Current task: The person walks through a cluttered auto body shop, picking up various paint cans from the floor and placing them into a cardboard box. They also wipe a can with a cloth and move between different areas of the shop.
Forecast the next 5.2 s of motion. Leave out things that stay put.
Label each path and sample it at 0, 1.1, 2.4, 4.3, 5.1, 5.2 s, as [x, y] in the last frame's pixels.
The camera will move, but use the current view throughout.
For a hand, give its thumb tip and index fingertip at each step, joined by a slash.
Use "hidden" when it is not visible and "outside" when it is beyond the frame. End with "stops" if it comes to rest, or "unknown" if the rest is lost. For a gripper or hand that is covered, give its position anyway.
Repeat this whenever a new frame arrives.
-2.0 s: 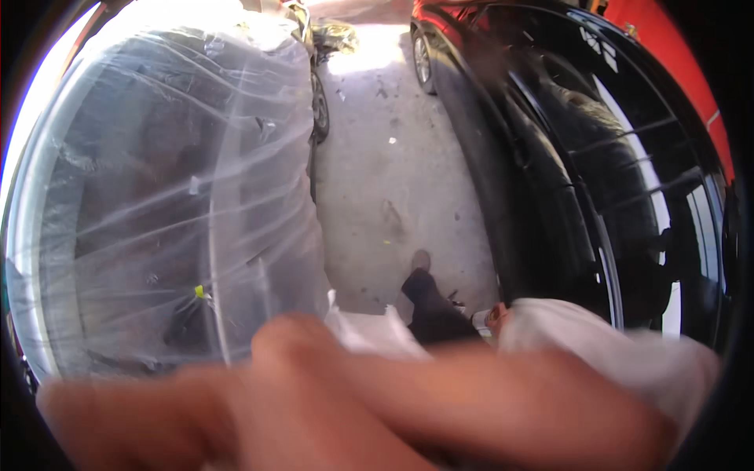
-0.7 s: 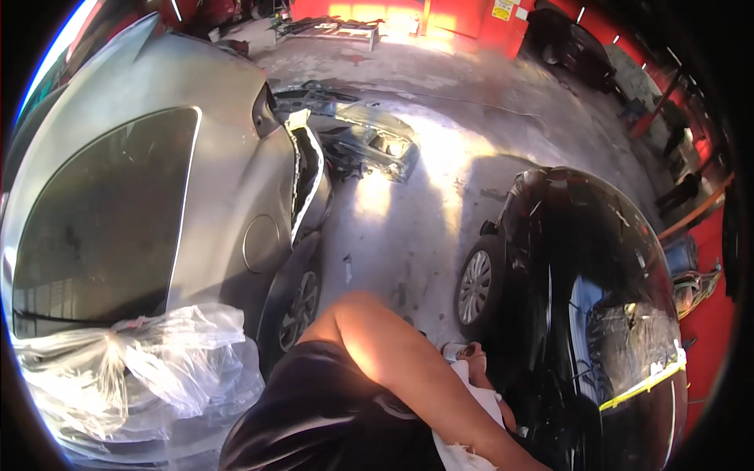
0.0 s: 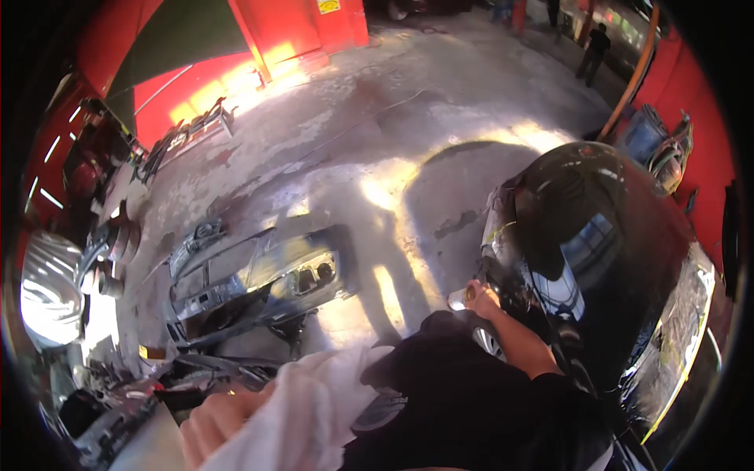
white cloth: [300, 412] [298, 74] [173, 149] [132, 266] [145, 304] [146, 304]
small metal can with white label: [461, 300] [396, 139] [248, 121] [119, 276] [173, 345] [173, 345]
left hand: outside/[363, 468] [300, 37]/[307, 39] [166, 147]/[168, 146] [129, 260]/[132, 265] [134, 292]/[137, 296] [134, 292]/[137, 297]
right hand: [477, 309]/[483, 287] [402, 135]/[399, 126] [249, 119]/[246, 118] [118, 272]/[116, 280] [172, 340]/[174, 345] [172, 340]/[175, 345]

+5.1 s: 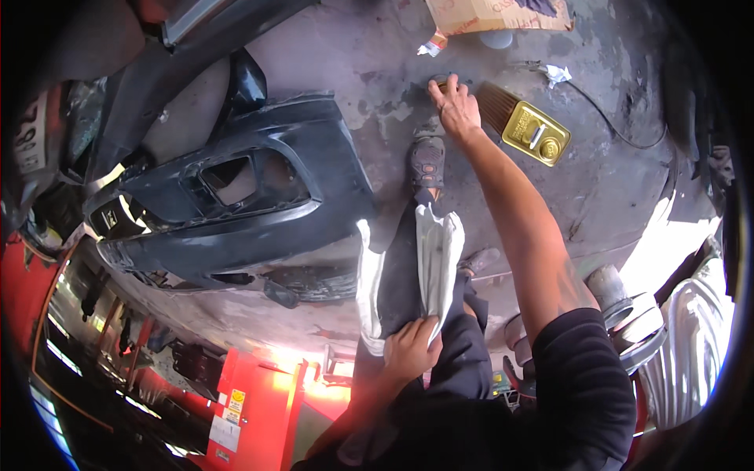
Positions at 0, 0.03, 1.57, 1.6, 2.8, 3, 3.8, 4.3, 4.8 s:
white cloth: [430, 271] [429, 270] [502, 418] [499, 420] [486, 444] [490, 437] [515, 432] [524, 426] [521, 433]
left hand: [434, 335]/[434, 318] [434, 334]/[434, 317] [512, 420]/[512, 412] [514, 424]/[513, 415] [481, 447]/[480, 444] [488, 440]/[487, 436] [519, 431]/[519, 429] [528, 427]/[529, 424] [520, 433]/[520, 432]
right hand: [438, 105]/[433, 86] [439, 103]/[433, 85] [490, 425]/[492, 415] [486, 425]/[490, 414] outside [490, 468]/[490, 468] [513, 435]/[515, 432] [521, 428]/[522, 426] [518, 439]/[517, 440]

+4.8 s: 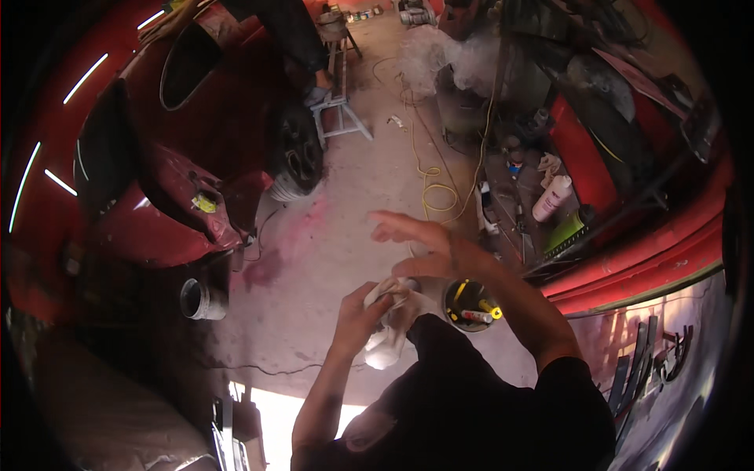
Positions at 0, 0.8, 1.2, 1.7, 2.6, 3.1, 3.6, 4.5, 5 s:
white cloth: [390, 320] [359, 89] [364, 38] [354, 21] [363, 4] outside outside stops
left hand: [387, 300]/[391, 295] [329, 101]/[326, 103] [336, 40]/[333, 37] [347, 12]/[347, 11] [358, 7]/[360, 7] [353, 2]/[354, 3] outside outside outside
right hand: [396, 272]/[375, 215] [371, 64]/[372, 67] [390, 27]/[390, 28] [361, 26]/[362, 27] [368, 0]/[368, 0] outside outside stops

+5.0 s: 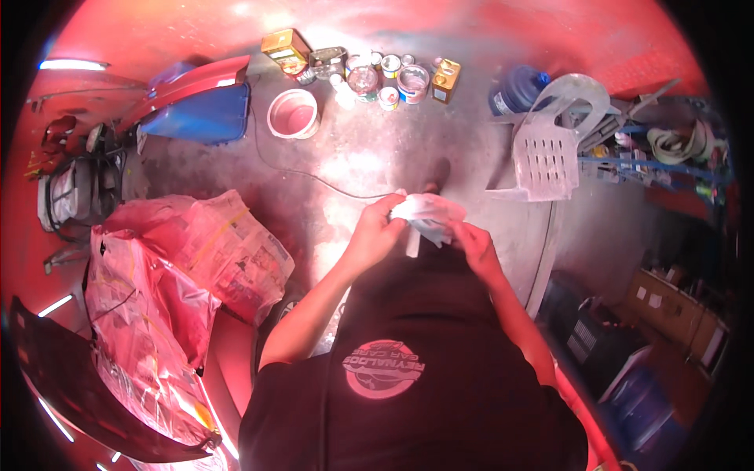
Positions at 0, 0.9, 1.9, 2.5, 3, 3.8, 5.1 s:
white cloth: [428, 217] [424, 28] stops
crumpled clear plastic bag: [366, 60] [366, 60] [366, 60] [366, 60] [374, 67] [386, 79] [386, 79]
left hand: [396, 219]/[409, 203] [417, 116]/[417, 114] [403, 124]/[407, 124] [402, 121]/[408, 123] [399, 118]/[405, 120] [396, 115]/[402, 116] [401, 122]/[407, 124]
right hand: [453, 231]/[446, 218] outside/[357, 2] [395, 80]/[389, 60] [398, 82]/[393, 64] [382, 66]/[376, 60] [358, 75]/[353, 63] [391, 114]/[386, 94]

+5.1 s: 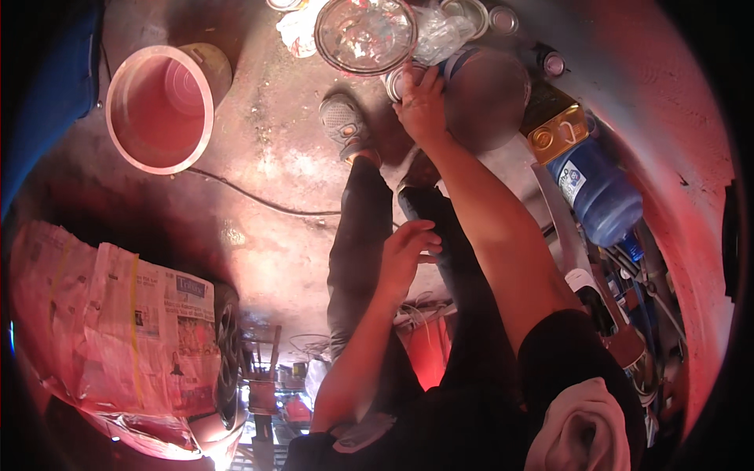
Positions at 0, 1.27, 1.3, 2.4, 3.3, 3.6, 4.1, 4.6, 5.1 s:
yellow and blue paint can with red-stained lid: [406, 85] [399, 192] [398, 193] [410, 192] [407, 184] [409, 184] [407, 97] [411, 90] [411, 90]
crumpled clear plastic bag: [439, 33] [439, 33] [439, 33] [439, 33] [439, 33] [439, 33] [439, 33] [439, 33] [424, 43]
left hand: [426, 236]/[432, 226] [352, 173]/[384, 154] [351, 173]/[383, 154] [376, 173]/[407, 153] [359, 170]/[395, 159] [360, 171]/[398, 160] [380, 181]/[375, 176] [396, 178]/[392, 167] [396, 171]/[397, 164]
right hand: [399, 105]/[411, 60] [419, 237]/[423, 171] [419, 236]/[422, 171] [448, 230]/[445, 149] [411, 228]/[434, 163] [415, 235]/[431, 169] [404, 120]/[390, 91] [448, 79]/[452, 55] [426, 49]/[430, 44]

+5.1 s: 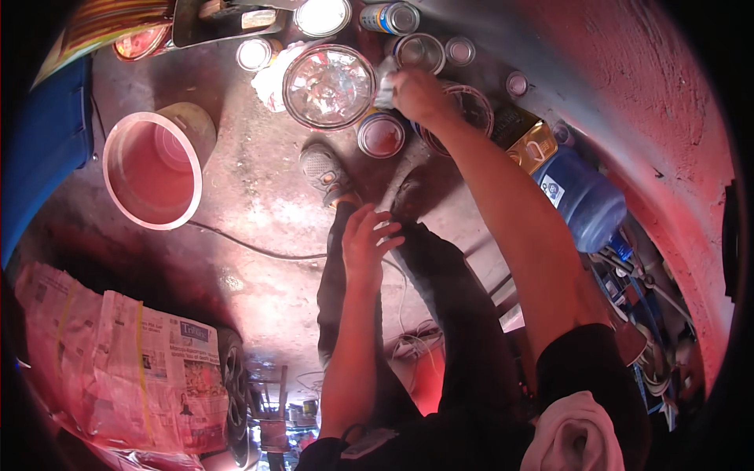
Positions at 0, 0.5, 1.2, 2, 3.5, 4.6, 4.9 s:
open yellow and blue paint can: [417, 54] [417, 54] [417, 54] [417, 57] outside outside outside
slim blue-labelled metal can: [390, 18] [390, 18] [392, 18] [405, 25] stops
left hand: [372, 215]/[373, 207] [372, 215]/[379, 207] [373, 214]/[375, 207] [370, 210]/[377, 202] outside [326, 465]/[303, 444] outside/[296, 461]
right hand: [391, 90]/[394, 85] [428, 52]/[432, 35] [389, 25]/[421, 8] [412, 78]/[430, 32] unknown

